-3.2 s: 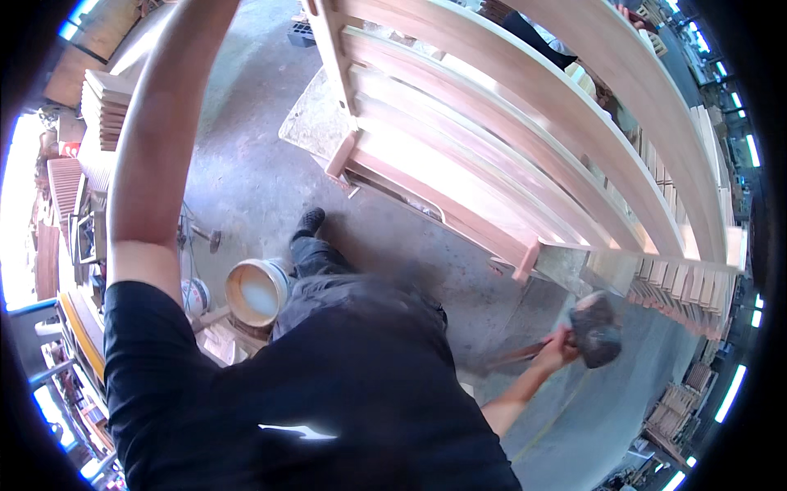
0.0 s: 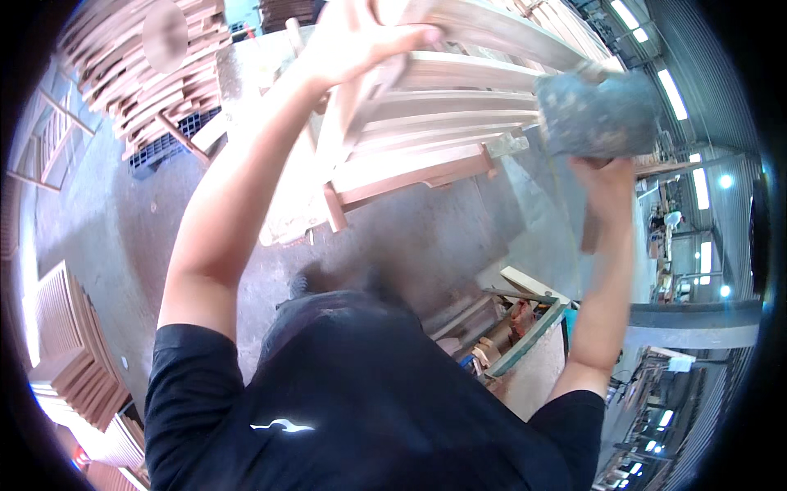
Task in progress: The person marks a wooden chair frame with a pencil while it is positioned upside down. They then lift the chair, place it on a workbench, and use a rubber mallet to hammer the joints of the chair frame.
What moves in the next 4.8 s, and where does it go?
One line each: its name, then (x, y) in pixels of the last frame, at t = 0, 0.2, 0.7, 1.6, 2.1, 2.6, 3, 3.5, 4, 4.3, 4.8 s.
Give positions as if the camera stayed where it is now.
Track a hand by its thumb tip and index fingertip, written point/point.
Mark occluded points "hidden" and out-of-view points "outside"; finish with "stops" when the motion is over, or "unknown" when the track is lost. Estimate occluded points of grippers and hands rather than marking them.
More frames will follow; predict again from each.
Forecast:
rubber mallet with wooden handle: (596, 129) (532, 197) (531, 225) (508, 92) stops
H-shaped wooden chair side frame: hidden hidden hidden (470, 51) (452, 48) (469, 42) (559, 51) (638, 71) (661, 57) (629, 16) hidden
left hand: (436, 34)/outside (400, 30)/outside (531, 51)/(521, 8) (591, 56)/(556, 60) (594, 73)/(548, 76) (588, 71)/(552, 76) (566, 51)/(545, 58) (607, 74)/(601, 66) (700, 100)/(692, 62) unknown
right hand: (570, 155)/(582, 128) (520, 217)/(526, 204) (523, 237)/(522, 240) (505, 95)/(508, 99) (446, 88)/(448, 85) (455, 69)/(452, 69) (522, 73)/(521, 73) (624, 80)/(619, 79) (660, 112)/(659, 99) (660, 100)/(665, 95) (613, 103)/(614, 94)

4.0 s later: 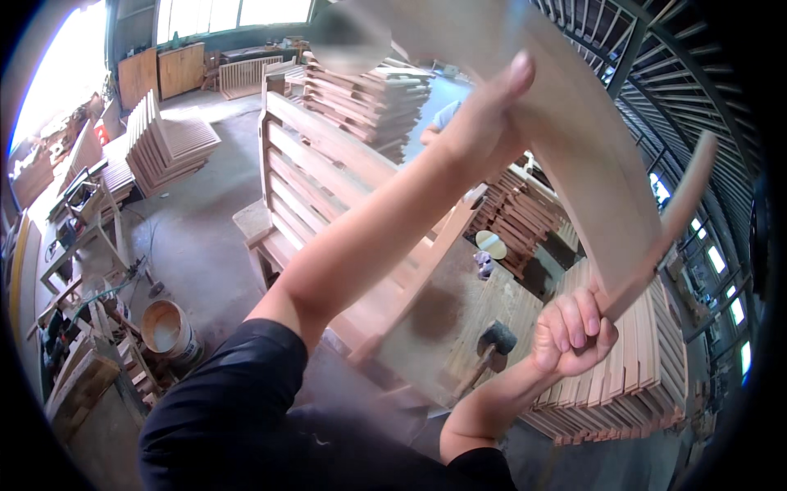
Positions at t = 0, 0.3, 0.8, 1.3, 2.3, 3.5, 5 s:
H-shaped wooden chair side frame: (553, 135) (493, 104) outside (465, 104) (422, 91) (415, 75) (416, 56)
left hand: (515, 60)/(552, 54) outside outside (327, 46)/(385, 32) (294, 79)/(342, 79) (295, 85)/(339, 72) (282, 85)/(326, 61)
right hand: (609, 319)/(603, 274) (528, 215)/(486, 159) (401, 217)/(412, 208) (599, 259)/(622, 231) (479, 144)/(469, 163) (460, 195)/(456, 203) (426, 207)/(472, 198)

